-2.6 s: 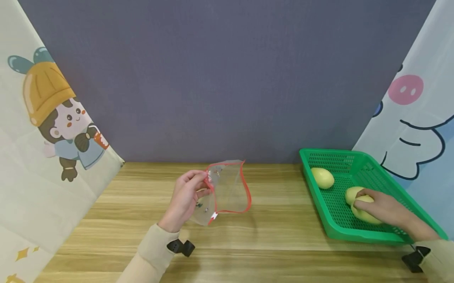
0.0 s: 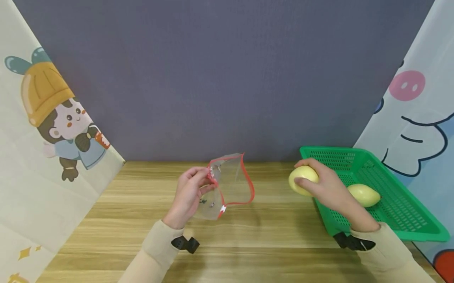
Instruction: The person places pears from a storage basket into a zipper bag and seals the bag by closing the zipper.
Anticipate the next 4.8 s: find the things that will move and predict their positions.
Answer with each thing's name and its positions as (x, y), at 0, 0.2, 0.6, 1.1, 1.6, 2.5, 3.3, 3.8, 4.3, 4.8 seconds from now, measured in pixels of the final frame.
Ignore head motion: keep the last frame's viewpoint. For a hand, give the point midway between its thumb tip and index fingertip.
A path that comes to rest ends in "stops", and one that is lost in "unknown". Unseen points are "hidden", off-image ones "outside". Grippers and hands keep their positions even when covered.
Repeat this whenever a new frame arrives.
yellow pear: (304, 181) (299, 179) (288, 176) (278, 177) (267, 178) (246, 183) (239, 187) (235, 192) (209, 202) (209, 202)
right hand: (299, 173) (293, 172) (283, 170) (272, 171) (261, 172) (237, 181) (230, 186) (229, 187) (234, 187) (237, 184)

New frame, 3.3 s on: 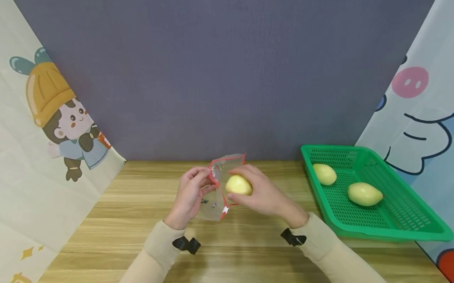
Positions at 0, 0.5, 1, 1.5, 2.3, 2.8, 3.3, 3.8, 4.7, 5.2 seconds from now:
yellow pear: (239, 187) (235, 192) (209, 202) stops
right hand: (230, 186) (229, 186) (234, 186) (237, 183) (250, 170) unknown

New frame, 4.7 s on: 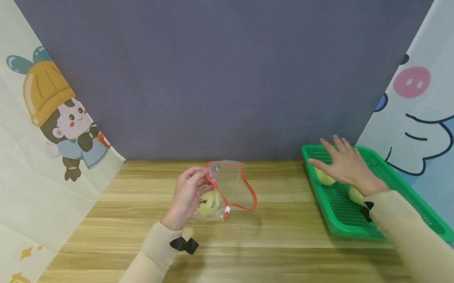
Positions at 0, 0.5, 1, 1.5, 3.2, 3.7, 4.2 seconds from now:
yellow pear: (360, 196) (360, 196) (360, 196) (360, 196) (358, 194) (353, 189) (350, 183)
right hand: (321, 150) (335, 152) (344, 157) (348, 166) (350, 191) (346, 183) (344, 176)

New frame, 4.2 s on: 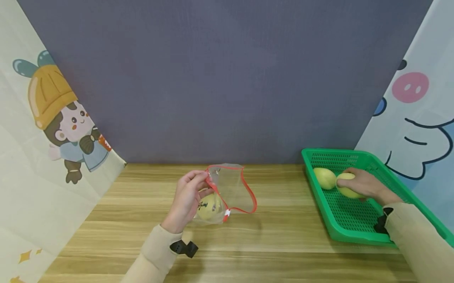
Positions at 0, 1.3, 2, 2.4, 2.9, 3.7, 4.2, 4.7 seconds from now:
clear zipper bag with red trim: (223, 194) (223, 193) (237, 191) (220, 214) (221, 212) (220, 212) (225, 212) (226, 211)
yellow pear: (209, 207) (208, 206) (222, 204) (203, 227) (203, 224) (203, 225) (207, 224) (207, 224)
yellow pear: (350, 186) (333, 173) (344, 162) (339, 195) (324, 195) (303, 197) (293, 202) (280, 206)
left hand: (209, 175) (209, 175) (221, 171) (206, 190) (207, 189) (208, 189) (211, 188) (211, 188)
right hand: (344, 179) (326, 166) (333, 156) (329, 184) (317, 184) (296, 188) (284, 195) (272, 199)

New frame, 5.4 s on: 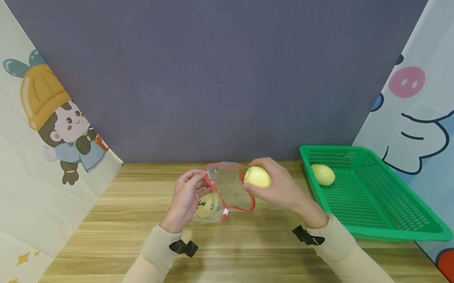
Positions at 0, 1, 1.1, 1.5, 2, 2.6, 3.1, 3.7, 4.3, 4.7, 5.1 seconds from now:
yellow pear: (258, 179) (240, 185) (239, 186) (234, 189) (233, 189) (225, 206) (225, 207) (224, 204) (223, 203) (223, 204) (224, 208)
left hand: (208, 174) (207, 174) (207, 174) (206, 173) (206, 172) (204, 172) (205, 172) (202, 167) (200, 162) (204, 165) (211, 170)
right hand: (249, 178) (231, 184) (230, 185) (225, 188) (225, 187) (229, 182) (236, 175) (255, 170) (274, 161) (285, 156) (295, 152)

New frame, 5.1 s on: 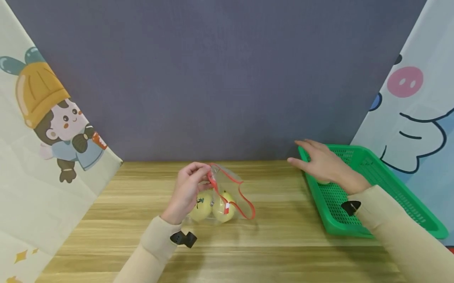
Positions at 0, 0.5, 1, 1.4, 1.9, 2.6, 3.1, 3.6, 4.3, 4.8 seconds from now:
clear zipper bag with red trim: (220, 196) (223, 198) (223, 201) (216, 202) (218, 200) (220, 199) (216, 204) stops
left hand: (211, 169) (220, 175) (224, 178) (218, 178) (219, 176) (220, 176) (217, 180) (218, 181) stops
right hand: (295, 151) (306, 147) (309, 145) (309, 146) (312, 145) (316, 152) (318, 163) (315, 170) (322, 180) unknown

